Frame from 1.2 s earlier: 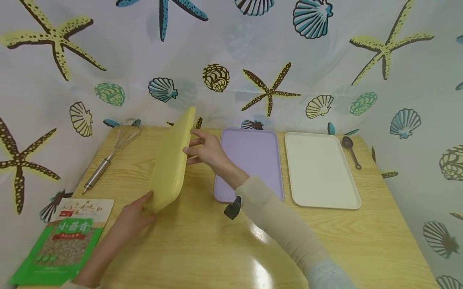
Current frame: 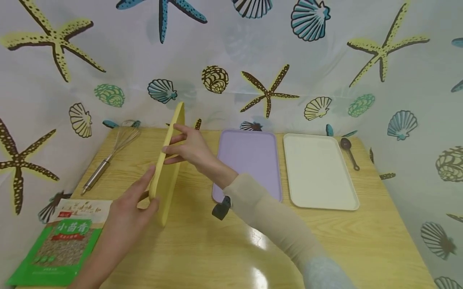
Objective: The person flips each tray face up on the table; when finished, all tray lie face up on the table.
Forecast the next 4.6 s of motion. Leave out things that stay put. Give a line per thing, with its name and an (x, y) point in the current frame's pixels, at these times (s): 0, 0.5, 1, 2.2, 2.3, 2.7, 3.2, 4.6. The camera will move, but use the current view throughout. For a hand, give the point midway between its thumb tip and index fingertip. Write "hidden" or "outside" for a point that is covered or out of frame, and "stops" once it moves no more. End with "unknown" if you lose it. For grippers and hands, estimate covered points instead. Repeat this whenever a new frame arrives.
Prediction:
yellow plastic tray: (169, 165) (166, 166) (161, 165) (153, 169) (152, 170) (154, 171) (161, 171) hidden
left hand: (153, 179) (147, 180) (136, 178) (109, 177) (109, 177) (107, 181) (114, 184) unknown
right hand: (163, 137) (158, 136) (182, 151) (182, 177) (182, 179) (187, 174) (191, 169) unknown

